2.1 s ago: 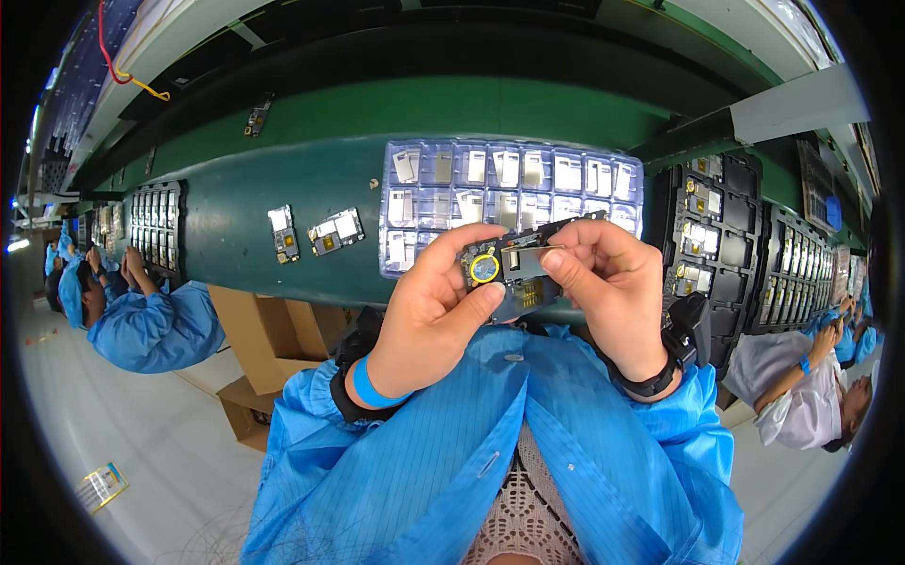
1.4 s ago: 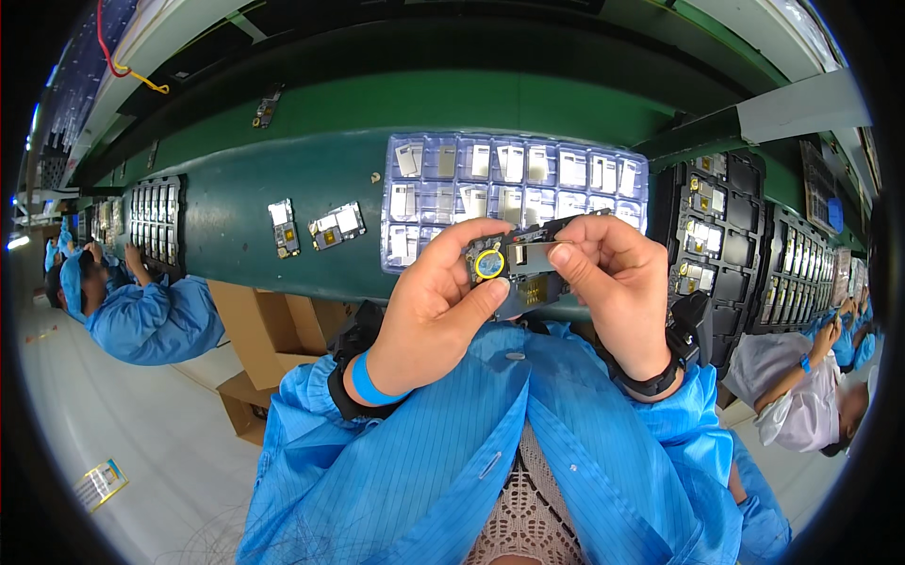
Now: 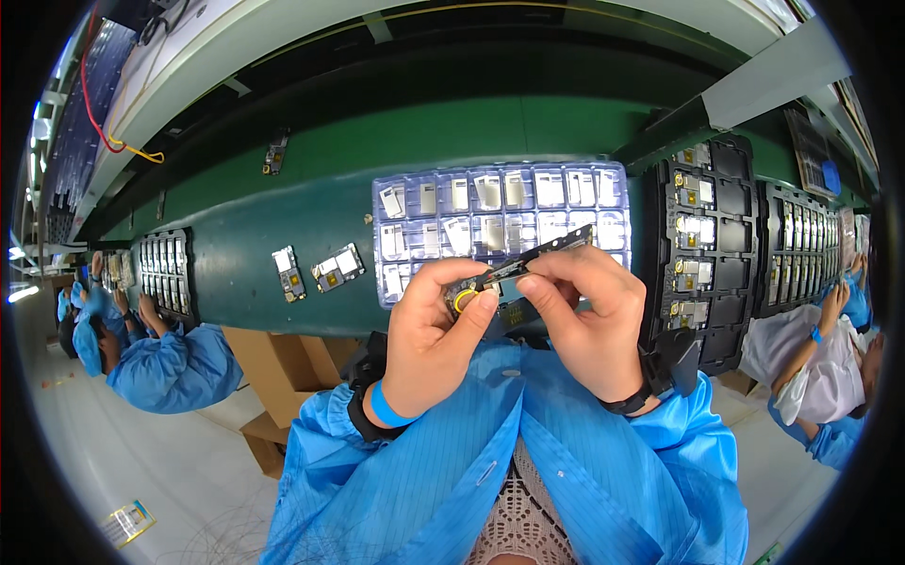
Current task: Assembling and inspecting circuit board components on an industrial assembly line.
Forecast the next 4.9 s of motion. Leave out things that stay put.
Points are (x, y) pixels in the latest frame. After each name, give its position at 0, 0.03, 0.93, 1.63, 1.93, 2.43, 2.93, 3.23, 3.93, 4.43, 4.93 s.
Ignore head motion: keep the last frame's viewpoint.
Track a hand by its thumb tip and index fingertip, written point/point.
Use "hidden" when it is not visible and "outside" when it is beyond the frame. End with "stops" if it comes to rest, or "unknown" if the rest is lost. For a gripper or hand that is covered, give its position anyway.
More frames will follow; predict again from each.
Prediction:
circuit board with yellow ring: (518, 280) (518, 279) (533, 290) (531, 273) (607, 294) (728, 348) stops
circuit board with yellow ring: (276, 151) (276, 151) (276, 151) (276, 151) (276, 151) (276, 151) (276, 151) (276, 151) (331, 137) (238, 198) (475, 273)
small metal shield cover: (512, 285) (512, 285) (531, 291) (594, 291) (646, 300) (707, 339) hidden hidden hidden hidden hidden
left hand: (490, 302)/(483, 269) (490, 302)/(482, 270) (507, 302)/(498, 269) (567, 279)/(566, 263) (630, 293)/(630, 272) (493, 199)/(478, 172) (291, 210)/(288, 203) (289, 189)/(284, 188) (328, 149)/(310, 150) (222, 232)/(228, 214) (439, 299)/(434, 246)
right hand: (529, 283)/(539, 272) (528, 284)/(540, 272) (550, 287)/(582, 236) (615, 312)/(629, 285) (673, 325)/(675, 309) (727, 351)/(731, 346) (725, 351)/(738, 360) (745, 345)/(753, 355) (642, 292)/(657, 281) (509, 200)/(529, 190) (586, 238)/(583, 211)

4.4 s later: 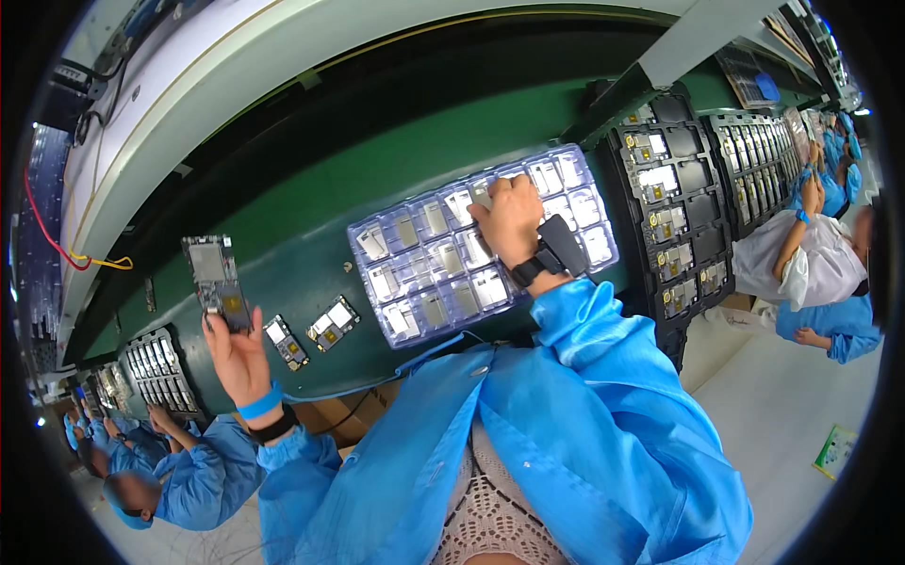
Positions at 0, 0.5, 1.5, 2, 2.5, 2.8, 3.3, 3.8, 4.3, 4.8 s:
circuit board with yellow ring: (218, 282) (486, 288) (557, 289) (556, 284) (558, 284) (560, 284) (562, 282) (563, 278) stops
small metal shield cover: hidden (555, 215) (558, 276) (556, 273) (558, 273) (560, 273) (561, 272) (562, 269) stops
left hand: (212, 322)/(212, 302) (457, 324)/(436, 275) (550, 317)/(531, 262) (547, 311)/(529, 260) (547, 309)/(533, 259) (545, 307)/(533, 260) (547, 305)/(533, 256) (548, 302)/(534, 253) stops
right hand: (480, 209)/(496, 194) (574, 224)/(564, 200) (574, 271)/(571, 256) (570, 266)/(571, 254) (572, 264)/(571, 256) (574, 265)/(572, 257) (578, 263)/(575, 255) (577, 260)/(577, 254) stops

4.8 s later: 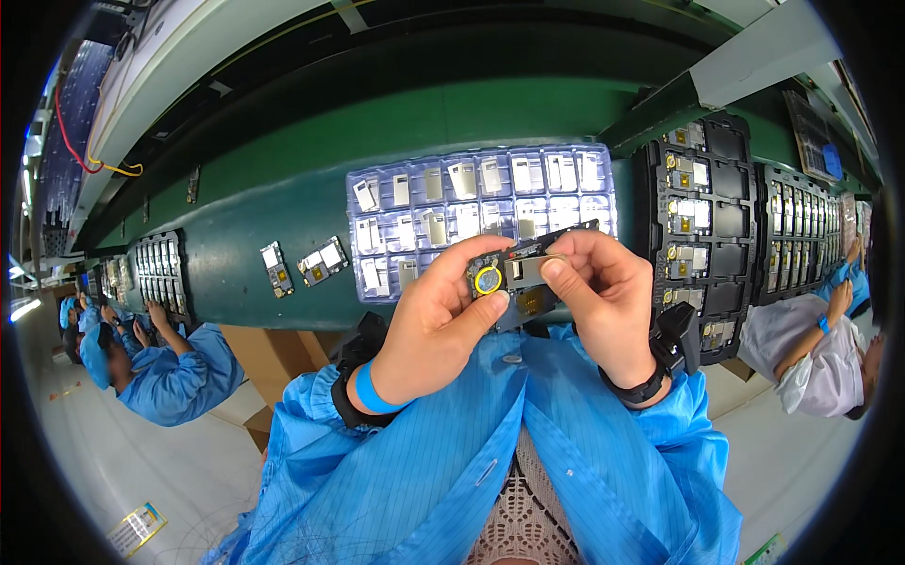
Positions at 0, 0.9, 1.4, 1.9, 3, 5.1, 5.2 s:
circuit board with yellow ring: (527, 278) (541, 281) (540, 291) (559, 292) (665, 295) hidden hidden
circuit board with yellow ring: (194, 185) (194, 185) (194, 185) (194, 185) (194, 185) (235, 170) (246, 176)
small metal shield cover: (530, 268) (531, 283) (528, 285) (539, 289) (628, 283) hidden hidden
left hand: (502, 300)/(504, 242) (505, 292)/(503, 260) (506, 297)/(503, 263) (516, 293)/(514, 264) (614, 275)/(615, 256) (246, 181)/(238, 188) (254, 174)/(242, 182)
right hand: (550, 263)/(551, 256) (562, 279)/(574, 266) (560, 279)/(588, 253) (561, 282)/(583, 256) (641, 283)/(658, 270) (724, 276)/(737, 279) (715, 283)/(729, 293)

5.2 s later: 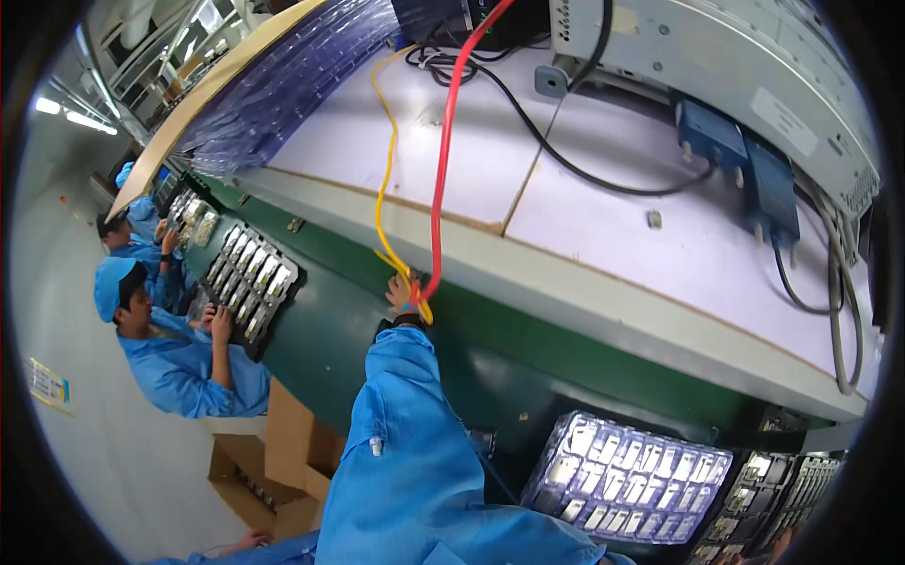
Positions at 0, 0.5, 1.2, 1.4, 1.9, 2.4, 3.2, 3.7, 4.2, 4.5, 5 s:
circuit board with yellow ring: (416, 281) (441, 317) (521, 420) (628, 511) (676, 560) (675, 563) (671, 554) (629, 546) (613, 547) stops
small metal shield cover: hidden hidden hidden hidden (692, 548) (669, 552) (673, 545) (637, 537) (622, 538) stops
left hand: (419, 280)/(400, 275) (401, 262)/(392, 251) (488, 443)/(492, 410) (600, 522)/(605, 485) (646, 562)/(658, 533) outside/(666, 538) (656, 561)/(670, 532) (622, 557)/(630, 530) (605, 554)/(616, 528) stops
right hand: (734, 548)/(738, 554) (712, 538)/(729, 533) (696, 466)/(705, 468) (712, 463)/(716, 467) (697, 550)/(702, 542) (682, 551)/(686, 542) (687, 544)/(690, 539) (650, 532)/(653, 531) (634, 533)/(638, 533) stops

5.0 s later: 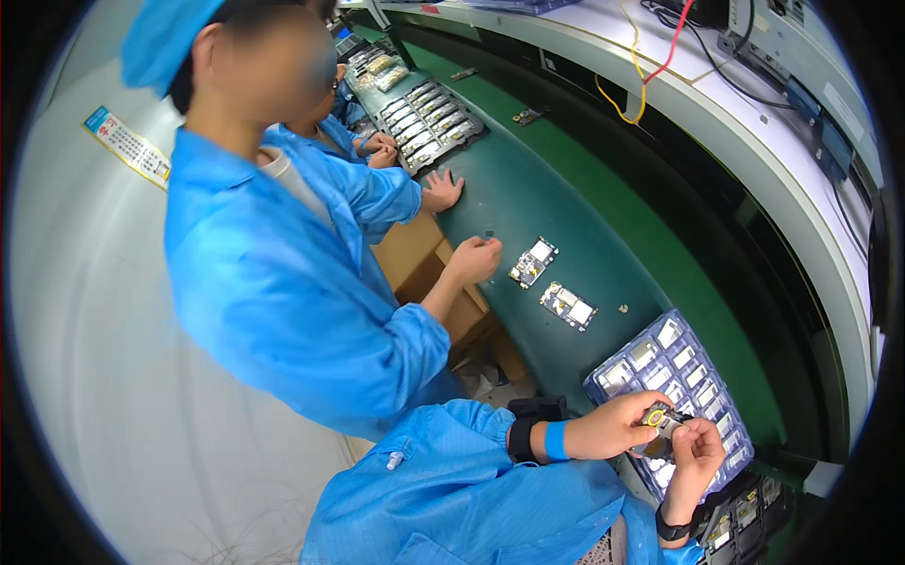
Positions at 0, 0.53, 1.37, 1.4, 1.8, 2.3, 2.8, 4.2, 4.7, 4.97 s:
circuit board with yellow ring: (662, 431) (685, 451) (695, 483) (695, 483) (694, 484) (698, 483) (696, 490) stops
small metal shield cover: (670, 429) (703, 446) (701, 481) (701, 481) (700, 481) (700, 485) (698, 487) stops
left hand: (656, 433)/(674, 409) (670, 452)/(692, 428) (684, 483)/(710, 463) (684, 484)/(710, 463) (684, 484)/(709, 464) (695, 478)/(702, 466) (688, 491)/(706, 469) (683, 496)/(707, 475) stops
right hand: (683, 427)/(685, 430) (710, 456)/(714, 453) (709, 488)/(711, 488) (709, 489)/(711, 488) (708, 488)/(709, 488) (706, 489)/(711, 491) (706, 494)/(708, 495) stops

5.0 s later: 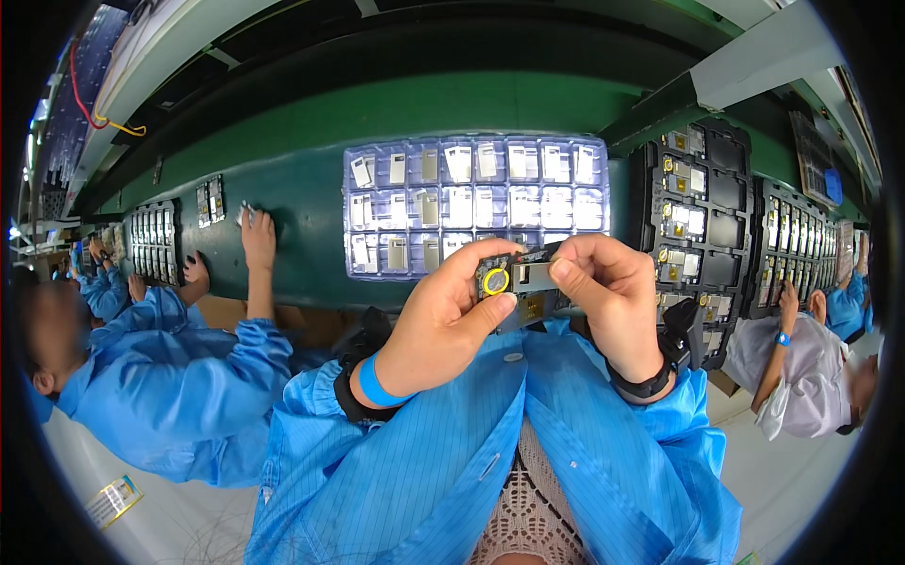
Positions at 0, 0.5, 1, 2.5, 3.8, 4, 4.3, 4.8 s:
circuit board with yellow ring: (523, 285) (526, 285) (527, 289) (533, 274) (592, 270) (624, 264) (713, 273) (702, 261)
small metal shield cover: (533, 274) (535, 275) (538, 280) (532, 272) (588, 258) (622, 255) (712, 267) hidden
left hand: (511, 300)/(519, 248) (514, 300)/(521, 250) (516, 305)/(522, 255) (513, 278)/(511, 252) (560, 267)/(557, 233) (592, 263)/(580, 214) (570, 239)/(557, 202) (373, 210)/(365, 186)
right hand: (556, 265)/(558, 267) (560, 264)/(561, 270) (562, 268)/(562, 274) (554, 272)/(581, 249) (620, 263)/(646, 229) (665, 266)/(667, 246) (733, 278)/(736, 274) (719, 265)/(737, 270)

